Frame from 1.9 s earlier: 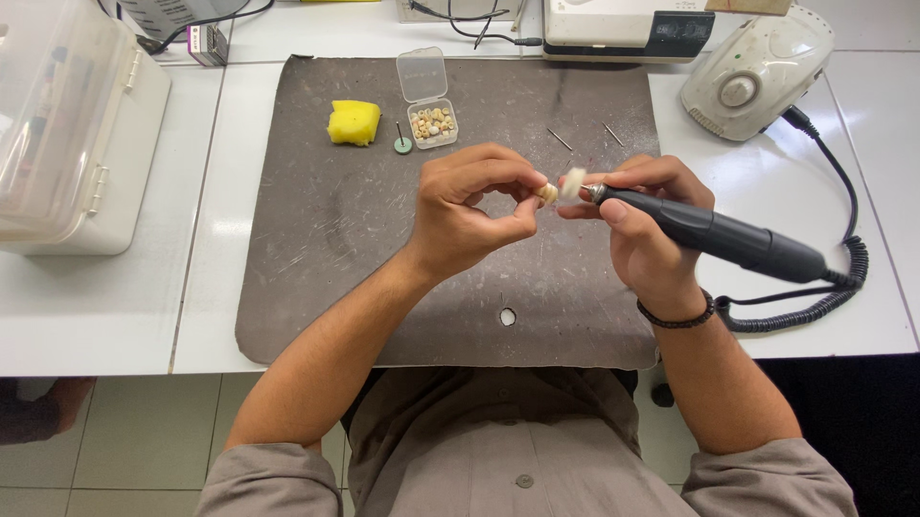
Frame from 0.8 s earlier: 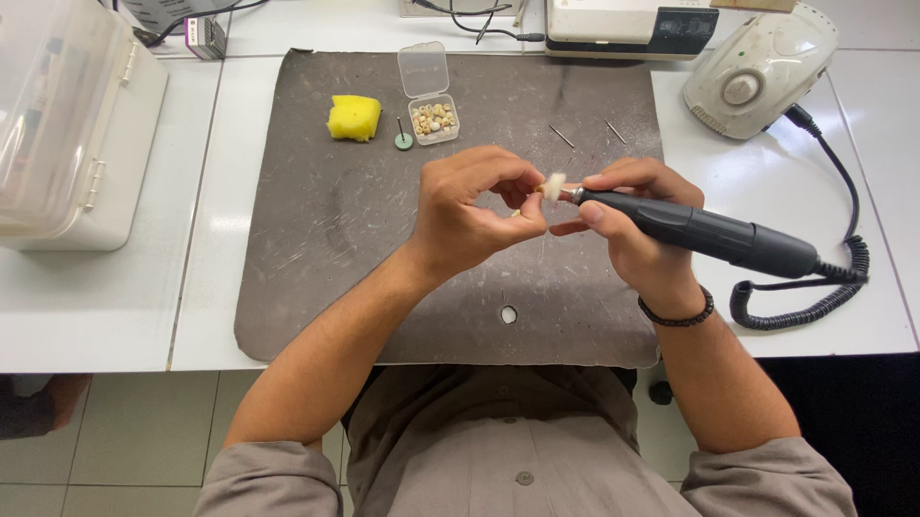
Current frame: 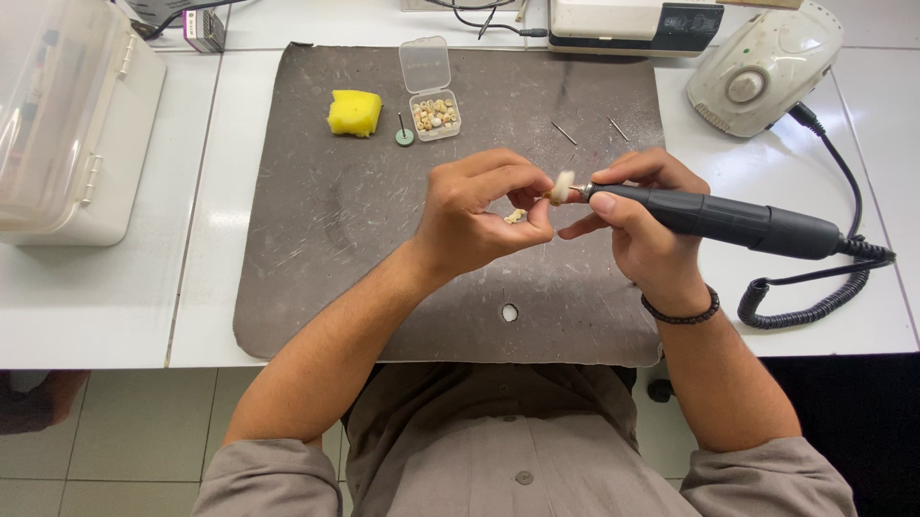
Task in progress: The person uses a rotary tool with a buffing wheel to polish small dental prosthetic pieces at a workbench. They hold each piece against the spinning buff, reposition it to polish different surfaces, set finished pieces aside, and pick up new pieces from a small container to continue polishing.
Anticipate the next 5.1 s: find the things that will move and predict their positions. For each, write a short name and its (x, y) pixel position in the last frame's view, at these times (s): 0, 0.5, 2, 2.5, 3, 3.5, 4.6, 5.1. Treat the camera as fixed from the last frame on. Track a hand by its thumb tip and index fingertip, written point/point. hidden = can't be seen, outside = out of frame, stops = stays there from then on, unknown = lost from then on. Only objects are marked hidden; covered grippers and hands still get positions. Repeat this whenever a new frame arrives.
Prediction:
dark gray rotary handpiece with buffing wheel: (710, 217) (711, 217) (692, 246) (683, 245) (640, 241) (722, 234) (708, 236) (711, 237)
small ivory dental prosthetic piece: (549, 194) (549, 194) (551, 187) (550, 180) (556, 177) (569, 181) (567, 186) (563, 179)
left hand: (544, 201)/(547, 190) (540, 201)/(546, 188) (543, 197)/(548, 181) (537, 185)/(542, 172) (549, 182)/(551, 174) (553, 180)/(570, 172) (553, 182)/(572, 172) (546, 176)/(562, 164)
right hand: (605, 196)/(602, 181) (602, 199)/(598, 184) (592, 212)/(604, 187) (587, 193)/(602, 166) (567, 184)/(596, 149) (636, 182)/(634, 163) (607, 191)/(616, 180) (610, 198)/(617, 189)

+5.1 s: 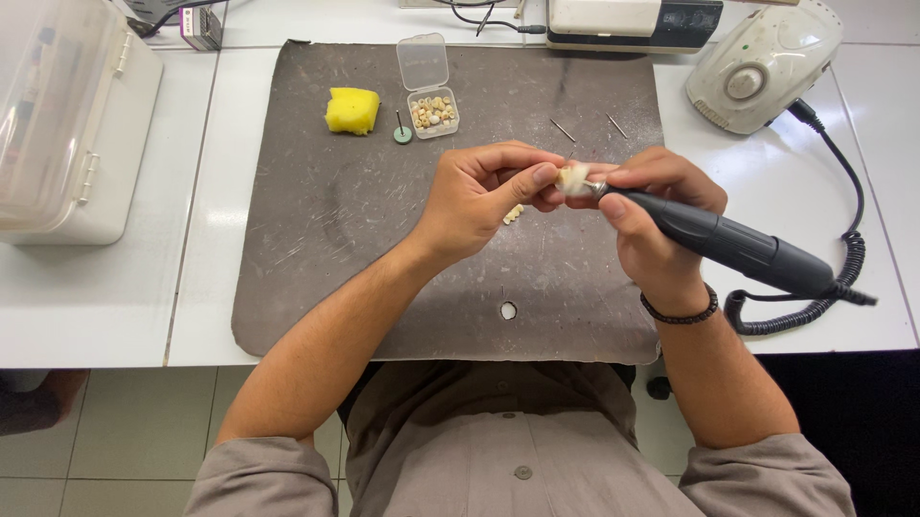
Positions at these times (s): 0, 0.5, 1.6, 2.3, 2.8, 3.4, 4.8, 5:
dark gray rotary handpiece with buffing wheel: (710, 234) (700, 240) (654, 235) (652, 236) (720, 228) (713, 209) (713, 227) (708, 227)
right hand: (608, 195)/(615, 186) (605, 195)/(612, 184) (578, 177)/(605, 138) (576, 175)/(604, 139) (626, 171)/(619, 152) (611, 178)/(614, 169) (608, 185)/(614, 170) (601, 185)/(608, 178)

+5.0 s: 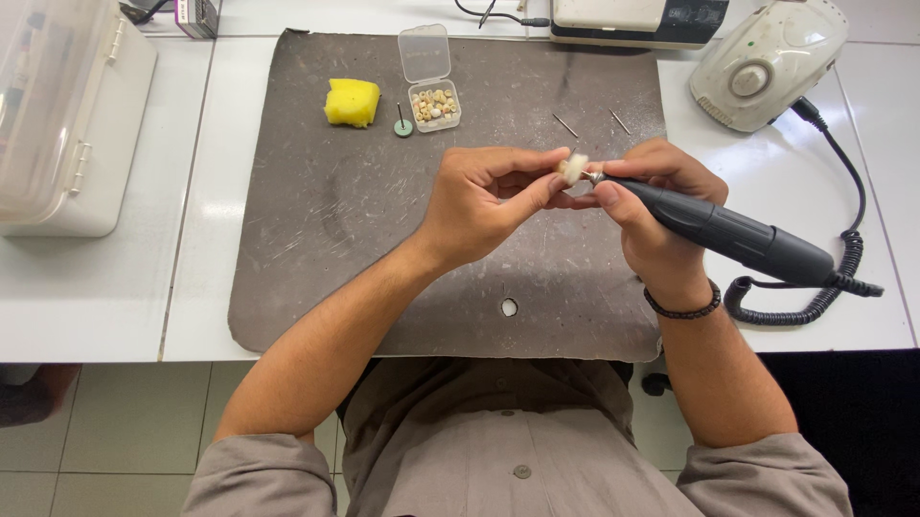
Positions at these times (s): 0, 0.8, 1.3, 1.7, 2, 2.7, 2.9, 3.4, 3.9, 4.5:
dark gray rotary handpiece with buffing wheel: (710, 225) (700, 226) (690, 231) (694, 225) (709, 227) (702, 237) (701, 239) (722, 223) (710, 237) (706, 237)
small ivory dental prosthetic piece: (563, 169) (557, 167) (547, 154) (554, 167) (558, 165) (559, 166) (558, 168) (562, 177) (561, 176) (566, 182)
left hand: (556, 181)/(570, 156) (550, 169)/(546, 166) (537, 149)/(559, 127) (553, 169)/(563, 157) (551, 167)/(563, 155) (551, 173)/(564, 164) (552, 175)/(563, 166) (549, 179)/(561, 169) stops
right hand: (603, 182)/(611, 174) (617, 173)/(615, 162) (601, 175)/(603, 159) (619, 173)/(613, 156) (622, 175)/(628, 157) (596, 197)/(608, 175) (593, 199)/(604, 175) (629, 183)/(630, 167) (601, 200)/(611, 180) (607, 199)/(633, 172)

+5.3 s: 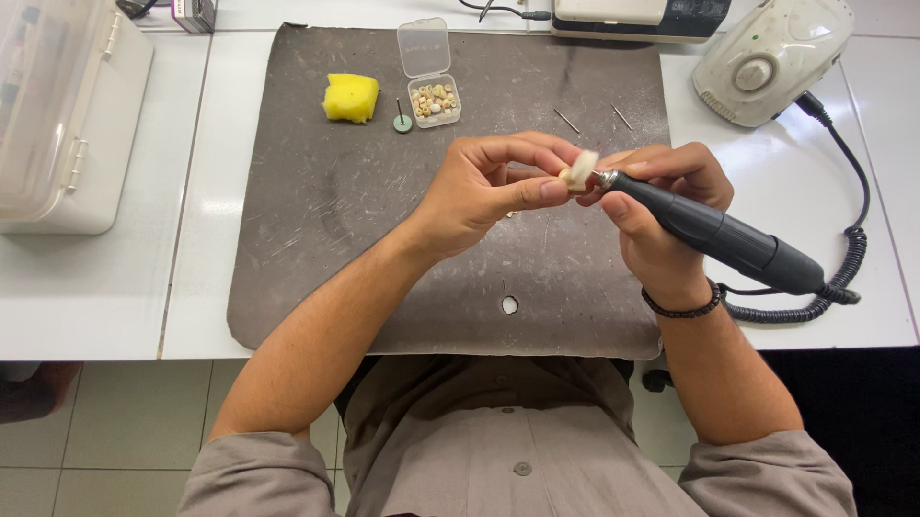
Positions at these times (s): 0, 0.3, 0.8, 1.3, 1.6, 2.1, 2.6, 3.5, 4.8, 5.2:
dark gray rotary handpiece with buffing wheel: (710, 231) (706, 230) (705, 233) (715, 224) (713, 229) (733, 219) (722, 220) (727, 222) (718, 231) (725, 226)
right hand: (609, 196)/(634, 177) (605, 199)/(631, 180) (602, 207)/(630, 182) (624, 201)/(640, 179) (607, 206)/(631, 186) (641, 196)/(650, 185) (611, 195)/(627, 188) (621, 199)/(633, 185) (608, 201)/(628, 188) (616, 194)/(632, 184)

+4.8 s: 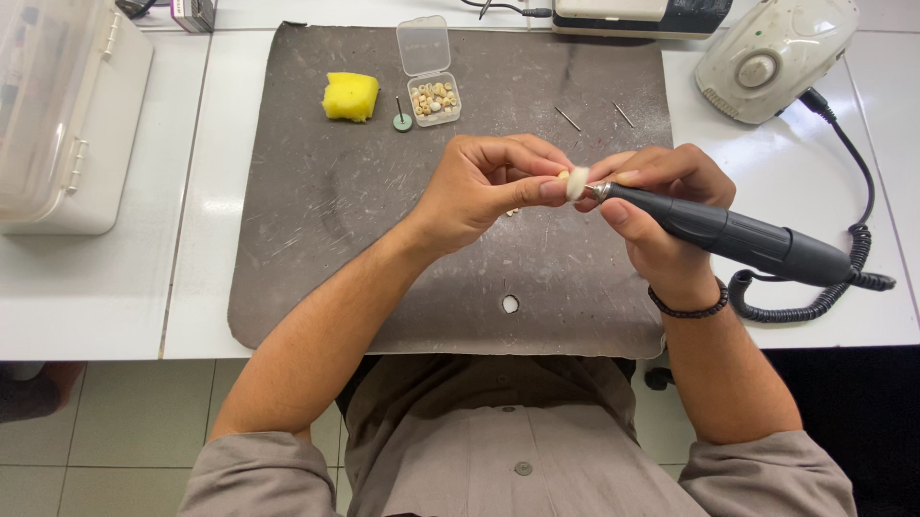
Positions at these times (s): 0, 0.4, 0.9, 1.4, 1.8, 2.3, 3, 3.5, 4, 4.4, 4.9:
dark gray rotary handpiece with buffing wheel: (720, 230) (728, 224) (735, 217) (728, 224) (716, 229) (713, 225) (714, 230) (704, 239) (681, 251) (687, 247) (706, 237)
small ivory dental prosthetic piece: (563, 178) (567, 179) (569, 180) (566, 177) (567, 171) (565, 173) (565, 167) stops
left hand: (555, 190)/(566, 180) (557, 192)/(566, 181) (555, 186)/(569, 174) (555, 188)/(568, 173) (557, 170)/(572, 157) (555, 178)/(563, 162) (560, 181)/(568, 151) (557, 176)/(561, 139) (563, 182)/(565, 146) (563, 184)/(567, 147) (566, 184)/(573, 146)
right hand: (609, 199)/(630, 187) (617, 193)/(634, 182) (627, 181)/(641, 174) (619, 189)/(637, 184) (619, 176)/(637, 169) (614, 168)/(633, 154) (623, 176)/(639, 164) (610, 186)/(629, 170) (585, 194)/(614, 172) (585, 203)/(607, 179) (605, 181)/(625, 168)

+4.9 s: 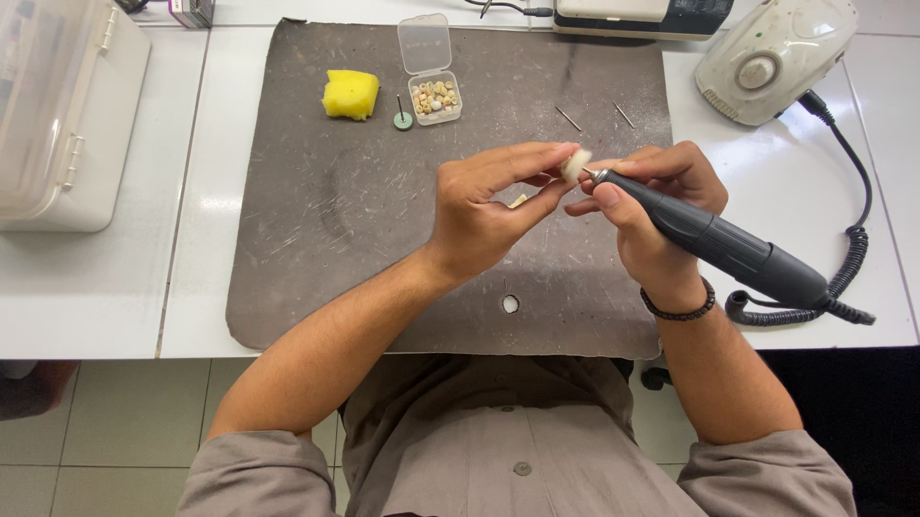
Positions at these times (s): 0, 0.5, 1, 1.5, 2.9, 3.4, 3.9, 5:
dark gray rotary handpiece with buffing wheel: (706, 238) (698, 239) (668, 260) (673, 260) (680, 260) (713, 232) (684, 254) (694, 230)
small ivory dental prosthetic piece: (562, 167) (564, 167) (563, 169) (564, 170) (566, 160) (565, 161) (559, 150) (488, 266)
left hand: (566, 184)/(574, 146) (565, 185)/(571, 147) (566, 187)/(568, 148) (568, 189)/(570, 146) (569, 187)/(577, 142) (563, 180)/(572, 139) (558, 171)/(567, 127) (479, 272)/(486, 262)
right hand: (606, 181)/(626, 169) (614, 177)/(638, 158) (579, 198)/(614, 175) (582, 198)/(615, 180) (596, 198)/(626, 177) (622, 179)/(639, 170) (604, 183)/(636, 172) (618, 154)/(646, 151)

